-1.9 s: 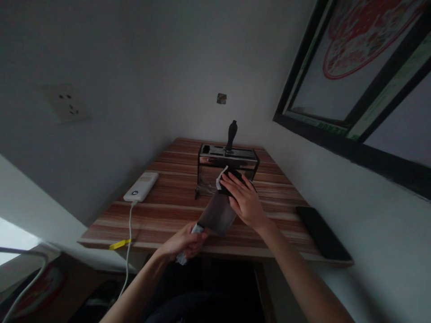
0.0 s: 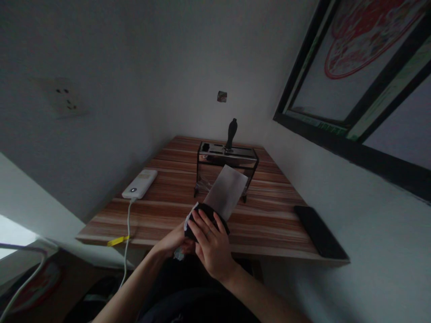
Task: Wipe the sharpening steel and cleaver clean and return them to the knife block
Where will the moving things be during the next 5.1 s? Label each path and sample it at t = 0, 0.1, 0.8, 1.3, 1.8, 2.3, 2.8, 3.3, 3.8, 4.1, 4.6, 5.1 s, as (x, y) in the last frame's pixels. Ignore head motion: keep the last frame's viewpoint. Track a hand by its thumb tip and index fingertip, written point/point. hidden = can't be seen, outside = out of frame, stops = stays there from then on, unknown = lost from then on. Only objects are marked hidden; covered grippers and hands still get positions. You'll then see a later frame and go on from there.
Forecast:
black and white cleaning cloth: (205, 223) (205, 222) (210, 221) (216, 208) (213, 222) (225, 197) (235, 176) (223, 197) (207, 221) (209, 223) (216, 211) (217, 216)
left hand: (197, 237)/(202, 224) (197, 238)/(203, 224) (204, 231)/(202, 231) (204, 231)/(197, 234) (202, 235)/(197, 235) (205, 233)/(198, 234) (205, 233)/(197, 236) (204, 232)/(198, 234) (200, 234)/(198, 232) (202, 231)/(202, 233) (204, 232)/(197, 234) (204, 234)/(195, 237)
right hand: (200, 240)/(187, 221) (200, 240)/(187, 221) (207, 240)/(196, 217) (213, 226)/(203, 203) (211, 242)/(196, 220) (222, 214)/(211, 194) (229, 187)/(222, 168) (218, 213)/(208, 194) (203, 240)/(194, 214) (207, 242)/(195, 217) (213, 229)/(203, 206) (214, 235)/(200, 215)

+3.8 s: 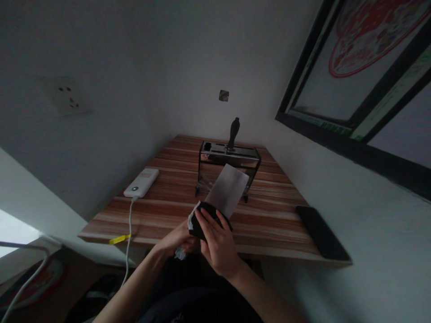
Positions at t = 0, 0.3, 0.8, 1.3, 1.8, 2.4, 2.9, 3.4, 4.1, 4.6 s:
black and white cleaning cloth: (209, 221) (211, 222) (218, 211) (219, 216) (228, 195) (238, 176) (219, 206) (209, 220) (216, 212) (229, 188)
right hand: (205, 240)/(195, 214) (208, 241)/(197, 217) (215, 228)/(204, 205) (215, 235)/(202, 214) (225, 210)/(214, 190) (233, 190)/(226, 171) (213, 224)/(202, 204) (203, 239)/(192, 217) (211, 230)/(201, 208) (225, 202)/(217, 184)

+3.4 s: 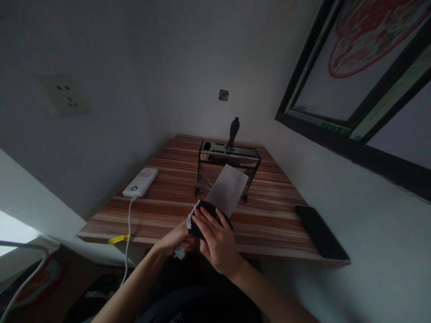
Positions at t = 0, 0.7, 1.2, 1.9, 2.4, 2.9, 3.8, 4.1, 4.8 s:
black and white cleaning cloth: (208, 220) (215, 212) (229, 188) (239, 176) (219, 201) (206, 218) (221, 197) (228, 186) (235, 174)
right hand: (203, 239)/(192, 216) (210, 229)/(200, 208) (225, 202)/(217, 183) (235, 188)/(227, 171) (212, 218)/(202, 199) (200, 235)/(188, 215) (216, 212)/(205, 194) (224, 198)/(214, 182) (231, 185)/(223, 171)

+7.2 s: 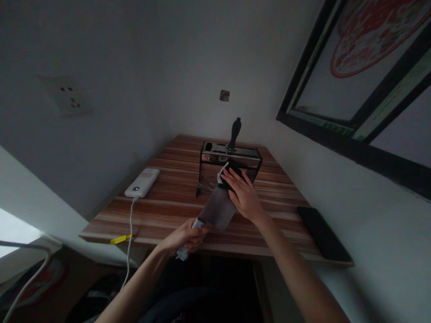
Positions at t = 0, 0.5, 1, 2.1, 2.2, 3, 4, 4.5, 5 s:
steel cleaver: (222, 205) (221, 206) (220, 203) (221, 202) (221, 203) (221, 208) (221, 200) (239, 208) (226, 206)
black and white cleaning cloth: (234, 177) (236, 176) (215, 212) (211, 217) (214, 213) (235, 184) (267, 193) (241, 230) (240, 225)
left hand: (208, 231)/(200, 233) (207, 232)/(201, 234) (207, 231)/(196, 235) (205, 231)/(198, 234) (207, 231)/(197, 235) (208, 235)/(198, 237) (201, 222)/(207, 232) (224, 241)/(223, 233) (230, 246)/(224, 247)
right hand: (230, 190)/(221, 176) (232, 190)/(224, 174) (211, 228)/(199, 210) (205, 234)/(194, 215) (208, 231)/(197, 211) (231, 198)/(221, 182) (277, 194)/(277, 185) (250, 224)/(245, 214) (249, 217)/(242, 207)

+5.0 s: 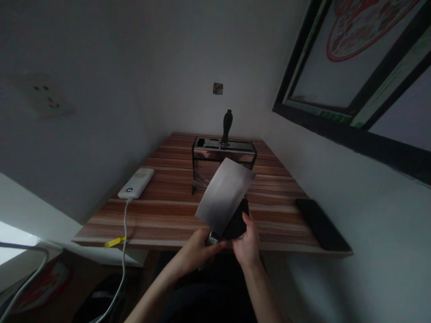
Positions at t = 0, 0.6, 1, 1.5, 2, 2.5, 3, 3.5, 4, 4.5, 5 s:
steel cleaver: (222, 203) (222, 200) (233, 206) (224, 203) (231, 208) (231, 205) (229, 203) (227, 208) (227, 206) (227, 203) (227, 202)
black and white cleaning cloth: (236, 222) (238, 215) (244, 227) (264, 225) (240, 222) (211, 220) (222, 206) (246, 189) (250, 179) (225, 205) (209, 219)
left hand: (225, 243)/(221, 244) (222, 237)/(218, 256) (224, 246)/(219, 245) (218, 237)/(209, 238) (220, 244)/(211, 246) (206, 244)/(208, 246) (216, 240)/(215, 239) (221, 246)/(214, 242) (219, 243)/(212, 243) (217, 242)/(216, 239) (206, 242)/(218, 230)
right hand: (244, 213)/(237, 203) (237, 218)/(241, 200) (246, 222)/(247, 212) (270, 226)/(273, 218) unknown

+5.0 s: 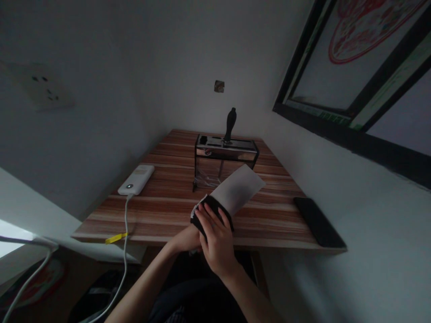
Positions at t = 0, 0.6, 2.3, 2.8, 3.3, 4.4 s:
black and white cleaning cloth: (211, 216) (215, 213) (232, 197) (212, 215) (212, 215) (249, 176)
left hand: (207, 238)/(219, 227) (209, 240)/(211, 240) (219, 239)/(216, 238) unknown
right hand: (204, 232)/(194, 210) (208, 228)/(198, 208) (225, 208)/(216, 193) (205, 229)/(195, 209) (204, 228)/(194, 210) (244, 186)/(238, 172)

